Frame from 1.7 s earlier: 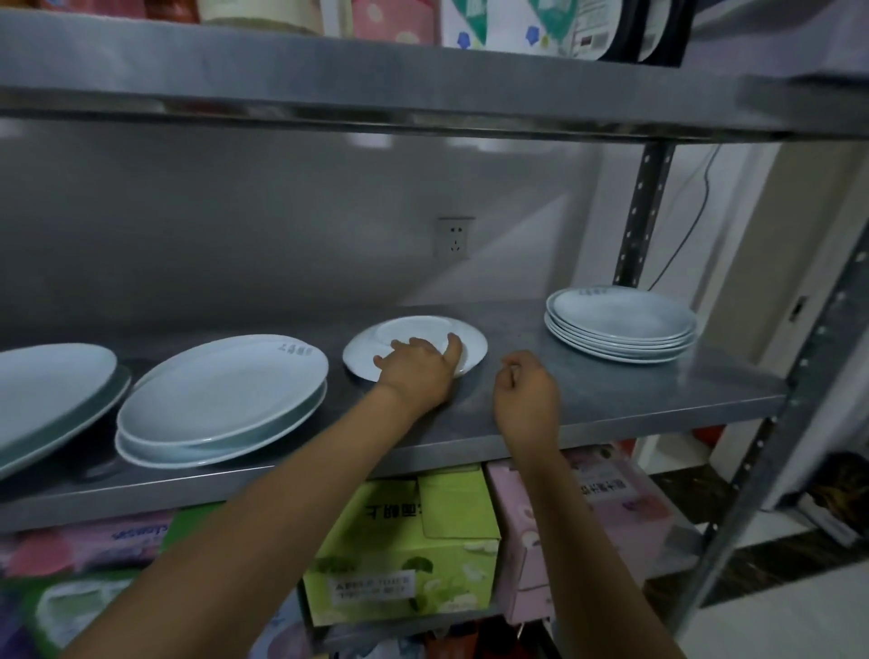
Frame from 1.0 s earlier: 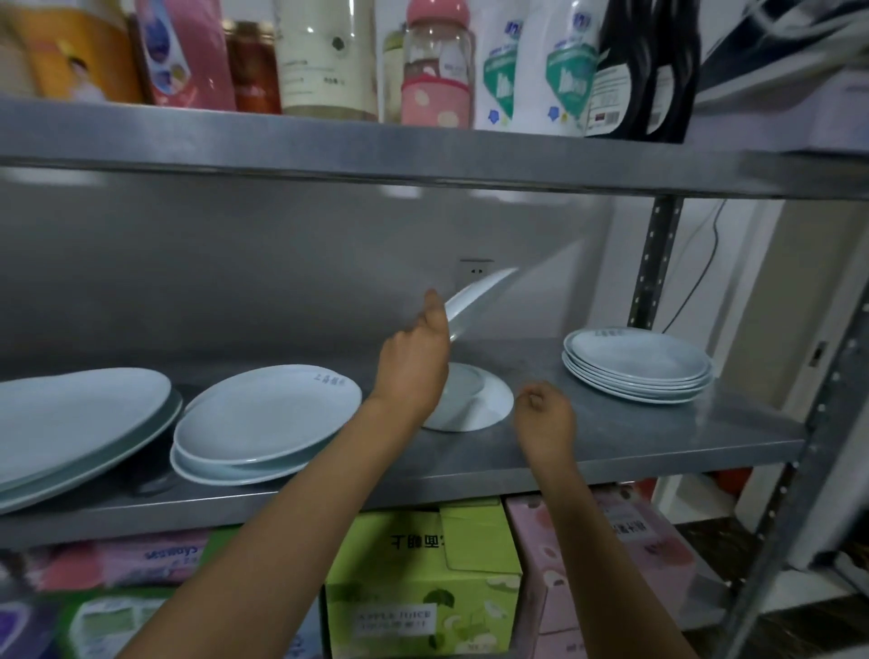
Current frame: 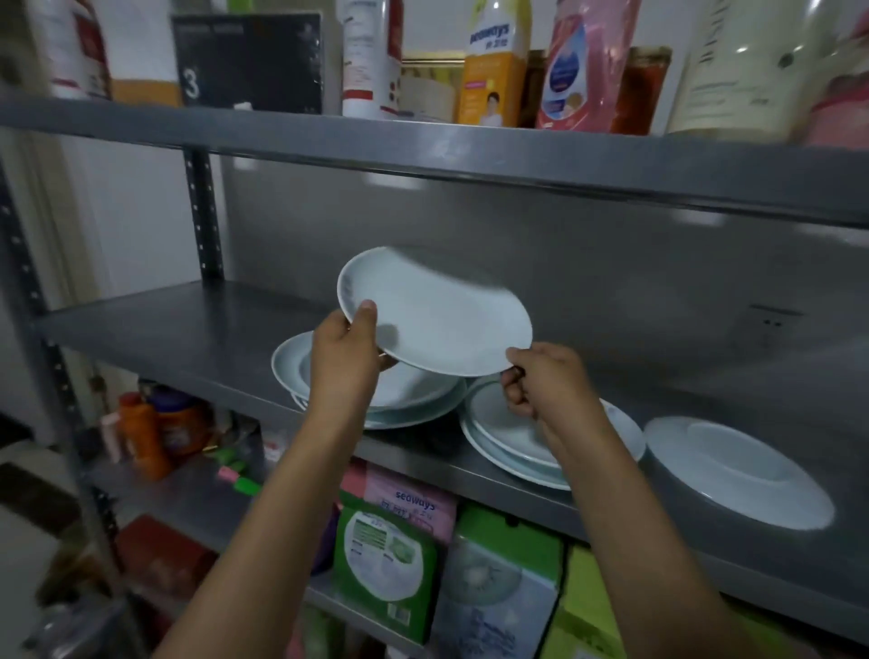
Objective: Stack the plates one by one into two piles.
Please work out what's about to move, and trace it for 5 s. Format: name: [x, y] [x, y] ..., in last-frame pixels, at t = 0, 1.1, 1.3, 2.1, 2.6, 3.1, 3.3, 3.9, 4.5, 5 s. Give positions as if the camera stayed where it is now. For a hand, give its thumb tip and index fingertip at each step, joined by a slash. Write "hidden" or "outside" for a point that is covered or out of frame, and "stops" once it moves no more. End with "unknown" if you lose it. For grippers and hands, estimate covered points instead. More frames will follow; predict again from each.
pale blue plate: [434, 312] [339, 350] [339, 350] [347, 353] stops
pale blue plate: [739, 472] [739, 472] [739, 472] [739, 472] [730, 468] [760, 541] [814, 544] [645, 333] [525, 377] [534, 396]
left hand: [365, 304]/[383, 305] [287, 358]/[279, 363] [302, 352]/[269, 331] [825, 496]/[830, 461] [821, 528]/[764, 476] [771, 623]/[789, 551] [754, 551]/[804, 533] [604, 352]/[589, 316] [497, 381]/[469, 363] [475, 386]/[473, 373]
right hand: [510, 357]/[511, 365] [393, 385]/[395, 386] [404, 369]/[404, 367] outside/[864, 478] outside outside outside [729, 441]/[713, 450] [678, 474]/[666, 480] [680, 471]/[674, 484]

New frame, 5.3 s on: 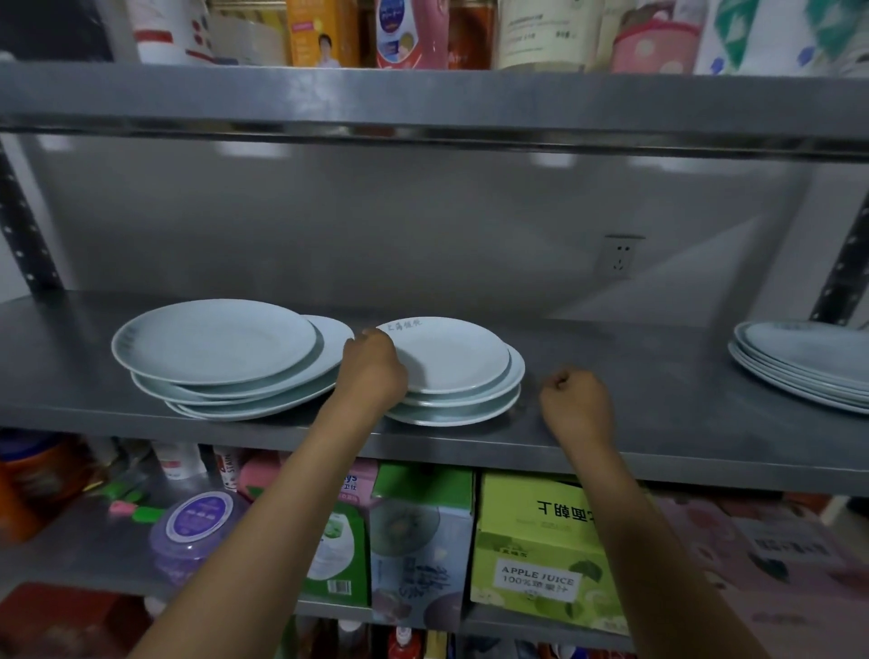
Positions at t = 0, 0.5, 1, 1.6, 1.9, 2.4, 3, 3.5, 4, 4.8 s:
pale blue plate: [815, 353] [815, 353] [815, 353] [838, 348] [838, 353] [808, 306] [501, 283] [443, 332] [438, 349] [406, 356]
left hand: [377, 363]/[372, 341] [546, 345]/[557, 288] [736, 391]/[742, 346] [786, 377]/[788, 339] [788, 382]/[784, 340] [779, 338]/[771, 296] [535, 302]/[526, 294] [464, 352]/[458, 350] [458, 383]/[456, 371] [683, 385]/[683, 340]
right hand: [557, 384]/[554, 399] [596, 385]/[590, 379] [853, 422]/[844, 396] [848, 381]/[839, 375] [859, 381]/[846, 385] [863, 342]/[845, 334] [589, 313]/[588, 273] [569, 375]/[583, 341] [567, 381]/[576, 356] [739, 368]/[744, 339]

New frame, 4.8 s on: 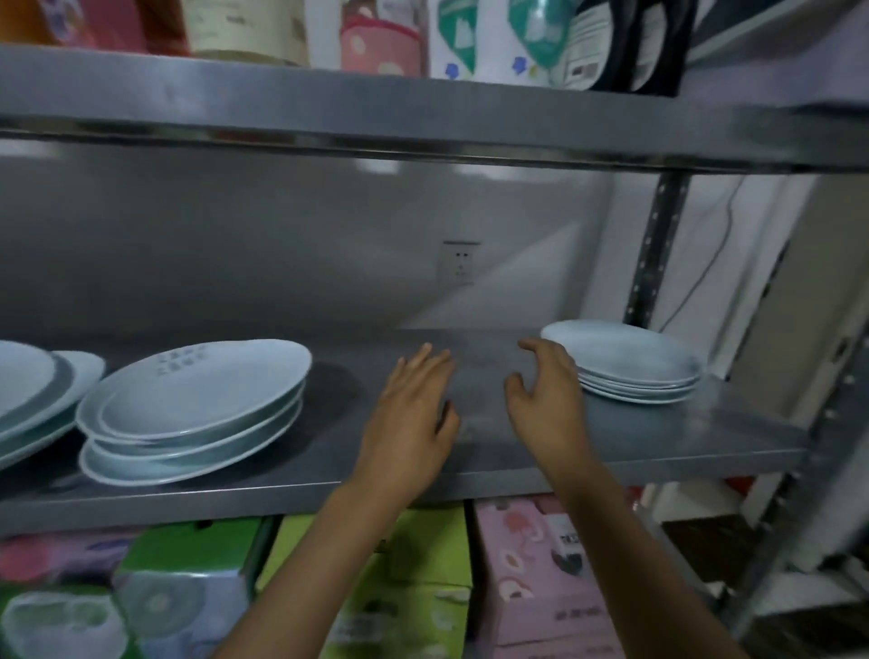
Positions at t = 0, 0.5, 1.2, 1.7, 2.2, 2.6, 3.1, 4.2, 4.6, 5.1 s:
pale blue plate: [625, 353] [627, 348] [556, 320] [368, 279] outside outside outside outside stops
left hand: [451, 400]/[452, 351] [559, 400]/[551, 355] [532, 363]/[502, 309] [375, 332]/[342, 313] outside outside outside [435, 366]/[448, 302] [570, 375]/[569, 339] [571, 375]/[572, 340]
right hand: [516, 375]/[521, 344] [619, 388]/[623, 370] [585, 361]/[575, 352] [425, 335]/[413, 319] [136, 352]/[134, 290] [77, 391]/[80, 374] [72, 389]/[66, 389] [507, 350]/[498, 327] [619, 388]/[631, 379] [629, 395]/[629, 387]

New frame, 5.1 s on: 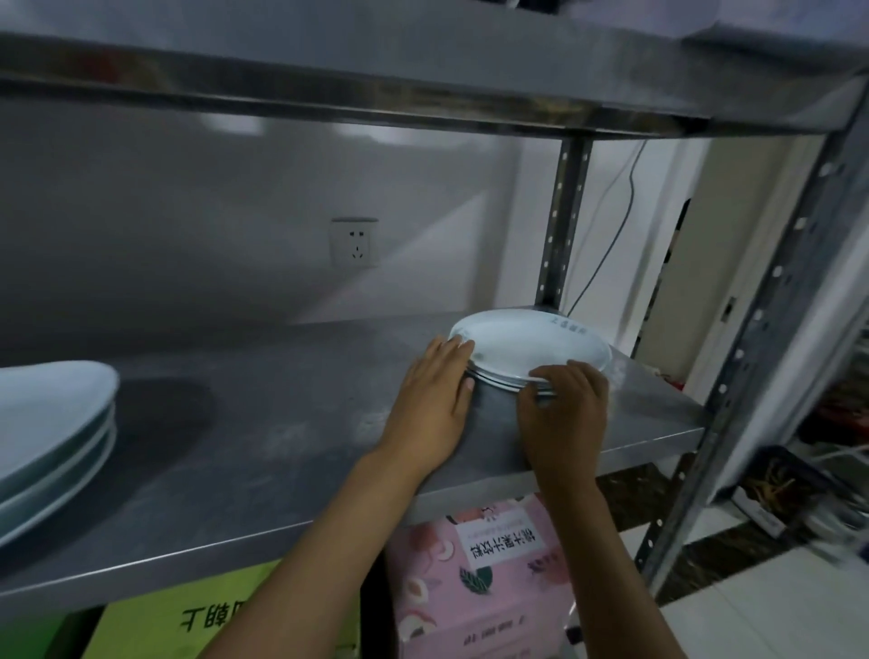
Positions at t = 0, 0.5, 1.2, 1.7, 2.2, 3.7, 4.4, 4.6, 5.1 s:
pale blue plate: [527, 345] [480, 338] [116, 292] outside [39, 400] [0, 406] stops
pale blue plate: hidden [385, 364] [385, 364] [385, 364] [385, 364] [385, 364] [529, 357] [517, 359] [393, 321]
left hand: [468, 373]/[469, 333] [445, 377]/[432, 358] outside outside outside [351, 383]/[351, 338] [446, 392]/[436, 348] [443, 392]/[440, 348] [357, 370]/[349, 336]
right hand: [531, 390]/[531, 382] [502, 385]/[508, 375] [190, 370]/[266, 299] [46, 332]/[77, 285] [39, 337]/[55, 305] [442, 360]/[448, 334] [523, 386]/[518, 381] [516, 386]/[516, 379] [417, 375]/[410, 362]

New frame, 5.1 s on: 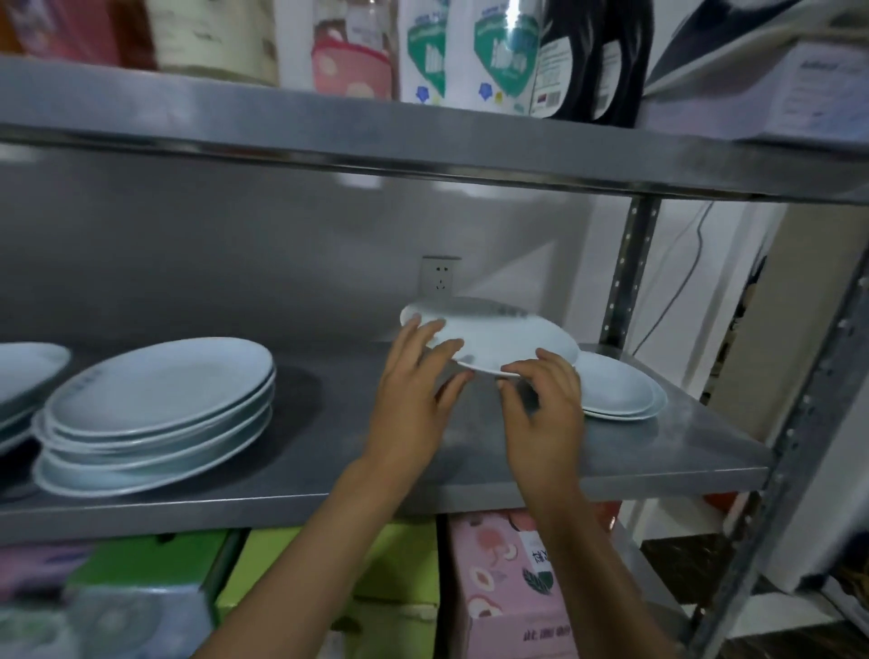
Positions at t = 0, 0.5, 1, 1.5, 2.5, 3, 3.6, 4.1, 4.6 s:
pale blue plate: [489, 337] [253, 287] outside outside outside stops
pale blue plate: [611, 383] [611, 383] [611, 383] [611, 383] [611, 383] [611, 383] [611, 383] [585, 378] [483, 346]
left hand: [461, 371]/[457, 344] [221, 339]/[209, 329] outside outside outside [325, 375]/[351, 311] [496, 402]/[504, 359] [511, 392]/[507, 357] [462, 386]/[457, 357]
right hand: [507, 380]/[503, 369] [289, 355]/[324, 277] [25, 373]/[39, 278] outside [97, 359]/[117, 288] [405, 359]/[421, 308] [566, 406]/[569, 396] [577, 401]/[570, 403] [499, 391]/[498, 380]

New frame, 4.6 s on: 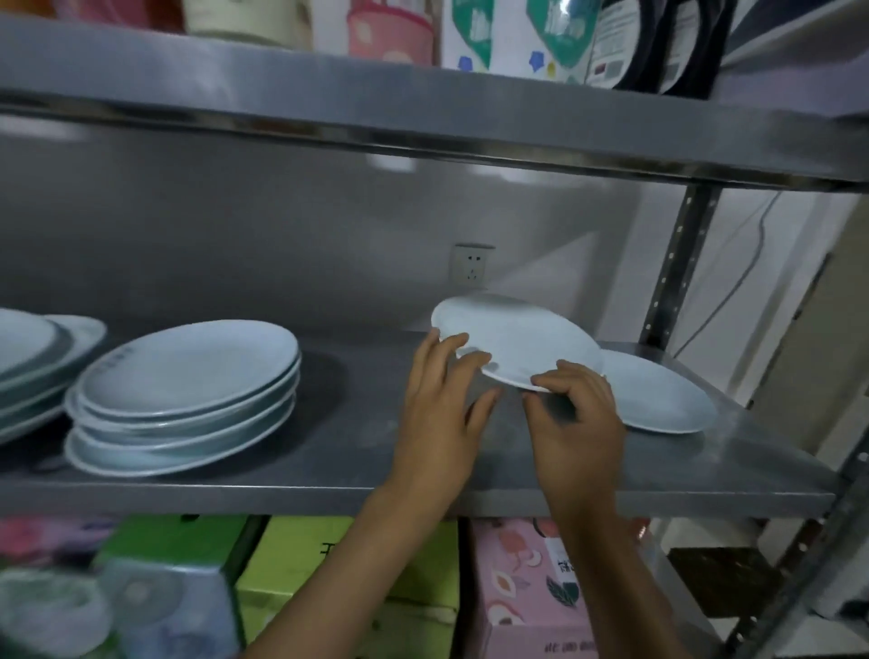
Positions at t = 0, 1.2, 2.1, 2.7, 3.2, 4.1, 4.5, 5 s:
pale blue plate: [516, 342] [230, 361] [217, 359] stops
pale blue plate: [652, 393] [652, 393] [652, 393] [652, 393] [652, 383] [652, 367] [553, 310] [115, 230]
left hand: [493, 386]/[488, 355] [141, 421]/[130, 408] [450, 420]/[441, 354] [554, 394]/[553, 345] [564, 405]/[567, 354] [590, 403]/[562, 350] [510, 373]/[483, 348] [186, 306]/[127, 284]
right hand: [532, 393]/[533, 381] [343, 401]/[366, 372] [517, 400]/[522, 370] [626, 432]/[673, 401] [626, 430]/[649, 425] [620, 424]/[647, 410] [545, 382]/[571, 357] [291, 339]/[338, 251]

